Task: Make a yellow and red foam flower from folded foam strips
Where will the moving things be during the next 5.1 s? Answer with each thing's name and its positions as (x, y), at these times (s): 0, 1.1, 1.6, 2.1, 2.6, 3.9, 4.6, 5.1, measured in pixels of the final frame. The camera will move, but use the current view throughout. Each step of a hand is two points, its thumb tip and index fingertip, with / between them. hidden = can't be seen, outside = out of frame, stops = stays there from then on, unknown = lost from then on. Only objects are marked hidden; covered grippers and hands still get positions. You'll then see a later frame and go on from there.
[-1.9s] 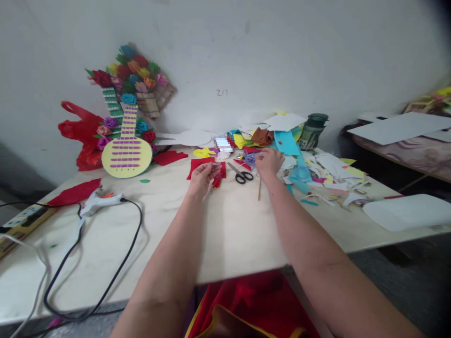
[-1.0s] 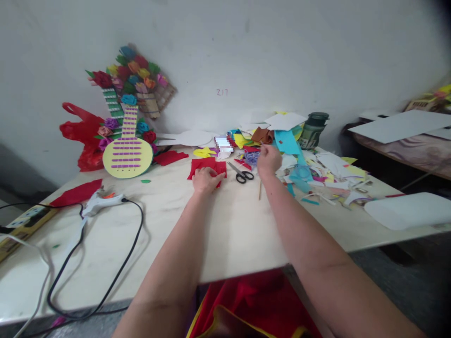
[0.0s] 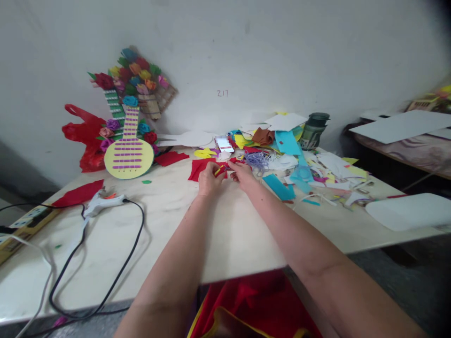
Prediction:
folded red and yellow foam flower piece: (223, 170) (225, 175) (226, 177) (225, 177) (225, 180) (221, 178) stops
left hand: (226, 172)/(218, 169) (230, 178)/(227, 181) (232, 179)/(227, 183) (232, 180)/(222, 184) (231, 182)/(221, 186) (226, 175)/(227, 182) stops
right hand: (226, 160)/(230, 166) (222, 167)/(222, 170) (220, 168)/(224, 171) (220, 169)/(223, 172) (219, 173)/(223, 176) (226, 164)/(226, 167) (226, 166)/(224, 165) (223, 168)/(227, 169)

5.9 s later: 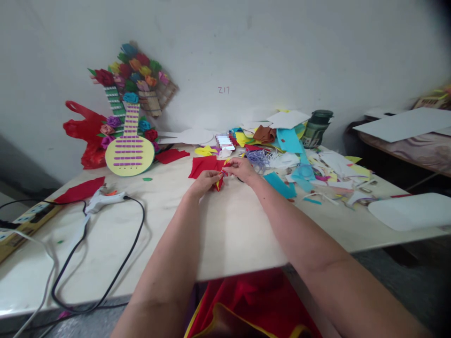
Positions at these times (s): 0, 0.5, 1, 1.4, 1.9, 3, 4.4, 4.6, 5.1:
left hand: (226, 175)/(224, 182) (228, 177)/(225, 183) (222, 173)/(222, 179) (219, 171)/(221, 175) (219, 173)/(219, 174) (219, 171)/(220, 175) (219, 171)/(220, 174) (220, 173)/(220, 173) (220, 173)/(221, 177)

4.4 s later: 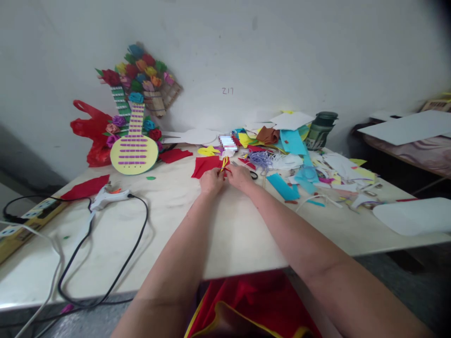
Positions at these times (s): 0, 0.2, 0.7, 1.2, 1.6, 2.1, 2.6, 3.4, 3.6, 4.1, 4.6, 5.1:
folded red and yellow foam flower piece: (225, 168) (225, 168) (225, 169) (223, 164) (227, 166) (226, 168) (224, 170) (227, 175) (227, 175) (220, 174) (218, 173) (216, 174)

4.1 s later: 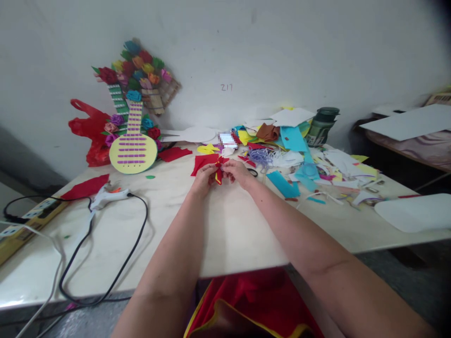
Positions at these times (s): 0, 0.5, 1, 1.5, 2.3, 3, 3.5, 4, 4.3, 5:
left hand: (218, 168)/(218, 168) (217, 168)/(215, 169) (215, 167)/(214, 167) (213, 167)/(215, 165) (211, 171)/(216, 163) (217, 170)/(218, 166) (222, 176)/(221, 168) stops
right hand: (223, 169)/(224, 170) (221, 172)/(222, 170) (219, 172)/(219, 168) (221, 170)/(217, 172) (223, 165)/(217, 163) (222, 168)/(218, 164) (224, 171)/(222, 170) (223, 171)/(224, 169) stops

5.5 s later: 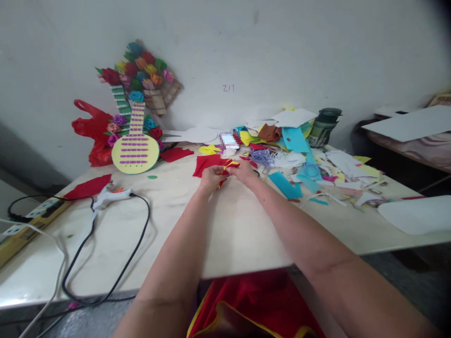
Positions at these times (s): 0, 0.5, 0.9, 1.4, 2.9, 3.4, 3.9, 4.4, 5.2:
left hand: (231, 177)/(227, 170) (229, 175)/(228, 172) (230, 174)/(226, 169) (231, 175)/(228, 170) (221, 173)/(221, 160) (222, 172)/(223, 169) (222, 172)/(223, 173) stops

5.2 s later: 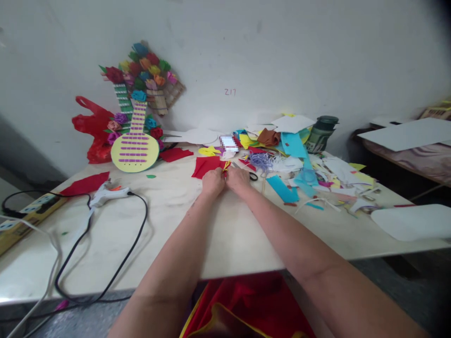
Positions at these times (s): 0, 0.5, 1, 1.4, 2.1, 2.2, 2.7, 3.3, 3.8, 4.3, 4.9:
left hand: (222, 174)/(223, 176) (220, 174)/(221, 176) (222, 174)/(223, 177) (223, 175)/(224, 171) (226, 177)/(224, 169) (226, 177)/(224, 169) (227, 179)/(225, 169) (226, 182)/(225, 167) (227, 181)/(227, 171) stops

